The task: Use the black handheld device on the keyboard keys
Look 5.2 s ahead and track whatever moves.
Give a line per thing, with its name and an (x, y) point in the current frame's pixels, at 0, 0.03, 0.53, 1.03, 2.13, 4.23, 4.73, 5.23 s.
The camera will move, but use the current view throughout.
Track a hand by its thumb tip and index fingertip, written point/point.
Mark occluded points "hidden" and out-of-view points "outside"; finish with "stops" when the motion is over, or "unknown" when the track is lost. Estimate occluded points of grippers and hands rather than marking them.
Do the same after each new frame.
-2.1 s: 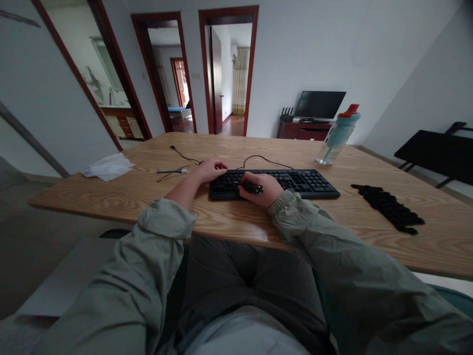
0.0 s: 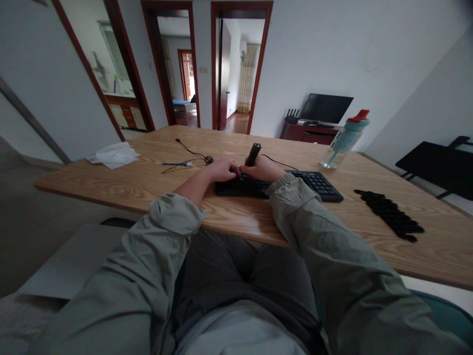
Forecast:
black handheld keycap puller: (252, 156) (252, 156) (251, 156) (250, 153) hidden hidden outside outside
left hand: (233, 175)/(239, 176) (234, 175)/(239, 175) (231, 178)/(238, 179) (231, 176)/(237, 178) (229, 166)/(232, 167) (225, 161)/(227, 161) stops
right hand: (239, 170)/(245, 172) (239, 170)/(245, 172) (237, 169)/(244, 173) (236, 154)/(238, 162) unknown

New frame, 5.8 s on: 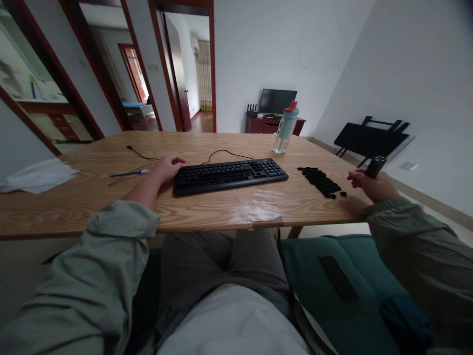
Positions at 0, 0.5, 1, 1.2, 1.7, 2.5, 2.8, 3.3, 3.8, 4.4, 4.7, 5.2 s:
black handheld keycap puller: (374, 169) (354, 186) (349, 186) (348, 185) (310, 171) (233, 143) (214, 155) (223, 155) (212, 155) (210, 166) stops
black keycap: (344, 194) (340, 194) (334, 196) (333, 196) hidden hidden hidden hidden hidden hidden hidden hidden
left hand: (182, 165)/(185, 163) (182, 165)/(185, 164) (182, 165)/(185, 164) (182, 165)/(184, 164) (183, 165)/(185, 164) (186, 166)/(188, 167) (188, 167)/(189, 167) (202, 169)/(198, 160) (193, 162)/(192, 163) (190, 162)/(190, 153) (191, 162)/(190, 154) (189, 159)/(186, 160)
right hand: (349, 174)/(349, 177) (344, 201)/(344, 196) (340, 199)/(338, 197) (339, 198)/(339, 196) unknown

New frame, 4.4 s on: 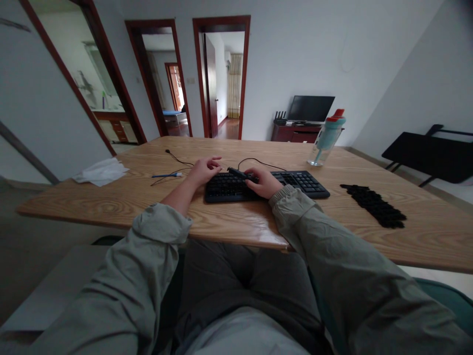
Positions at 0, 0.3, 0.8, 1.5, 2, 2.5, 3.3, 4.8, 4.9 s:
black handheld keycap puller: (241, 175) (241, 173) (240, 174) (241, 174) (241, 175) (242, 171) (257, 173) (234, 166) (233, 164)
left hand: (222, 169)/(222, 159) (223, 169)/(222, 160) (222, 166)/(218, 166) (224, 167)/(220, 164) (223, 168)/(221, 161) (222, 166)/(221, 165) (223, 170)/(222, 172) stops
right hand: (246, 182)/(243, 175) (248, 178)/(243, 174) (248, 179)/(243, 175) (247, 182)/(242, 176) (247, 182)/(242, 177) (249, 175)/(245, 171) (252, 172)/(249, 175) (233, 163)/(235, 162) (231, 163)/(233, 163)

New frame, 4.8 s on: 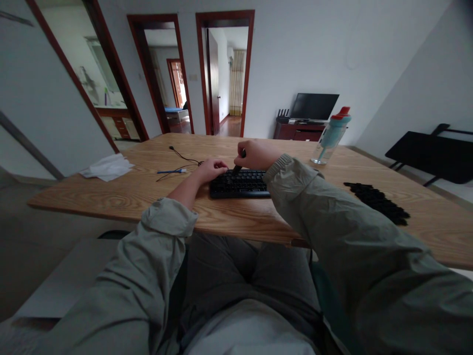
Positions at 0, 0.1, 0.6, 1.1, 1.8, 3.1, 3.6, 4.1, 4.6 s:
black handheld keycap puller: (239, 162) (239, 160) (247, 166) (249, 166) (249, 166) (252, 161) (255, 161) (257, 165) (255, 168)
left hand: (228, 171)/(228, 171) (228, 170)/(228, 171) (228, 170)/(228, 171) (228, 171)/(228, 171) (230, 173)/(230, 172) (234, 178)/(232, 174) (234, 177)/(230, 170) (234, 175)/(231, 170) (227, 166)/(226, 165)
right hand: (238, 159)/(241, 159) (237, 159)/(239, 159) (246, 166)/(248, 165) (248, 166)/(249, 168) (246, 164)/(246, 164) (247, 160)/(246, 163) (246, 160)/(248, 163) (244, 163)/(247, 166) (241, 168)/(244, 171)

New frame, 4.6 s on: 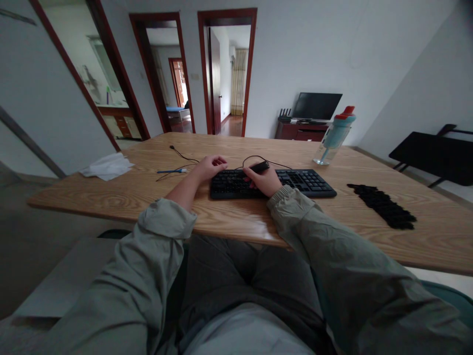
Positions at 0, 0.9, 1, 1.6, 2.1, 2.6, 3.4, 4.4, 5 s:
black handheld keycap puller: (256, 169) (257, 168) (257, 168) (256, 168) (256, 168) (254, 169) (253, 173) (251, 170) (245, 186)
left hand: (228, 166)/(226, 166) (228, 182)/(230, 181) stops
right hand: (242, 169)/(245, 172) (244, 166)/(244, 172) (243, 167)/(244, 172) (242, 168)/(243, 172) (242, 169)/(244, 173) (241, 170)/(244, 174) (240, 175)/(244, 175) (240, 172)/(244, 174) (235, 189)/(240, 185)

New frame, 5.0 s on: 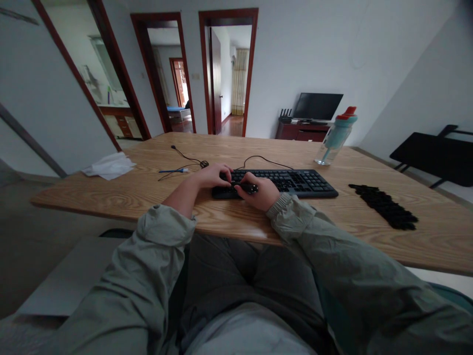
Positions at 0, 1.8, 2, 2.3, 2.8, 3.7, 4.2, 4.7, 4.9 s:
black handheld keycap puller: (248, 186) (240, 159) (240, 159) (240, 161) (240, 161) (249, 158) (246, 162) (255, 166) (255, 165)
right hand: (237, 188)/(242, 185) (230, 170)/(237, 178) (229, 171)/(235, 178) (227, 176)/(233, 179) (227, 174)/(233, 180) (234, 171)/(234, 176) (229, 169)/(233, 177) (238, 168)/(241, 174) (239, 169)/(241, 174)

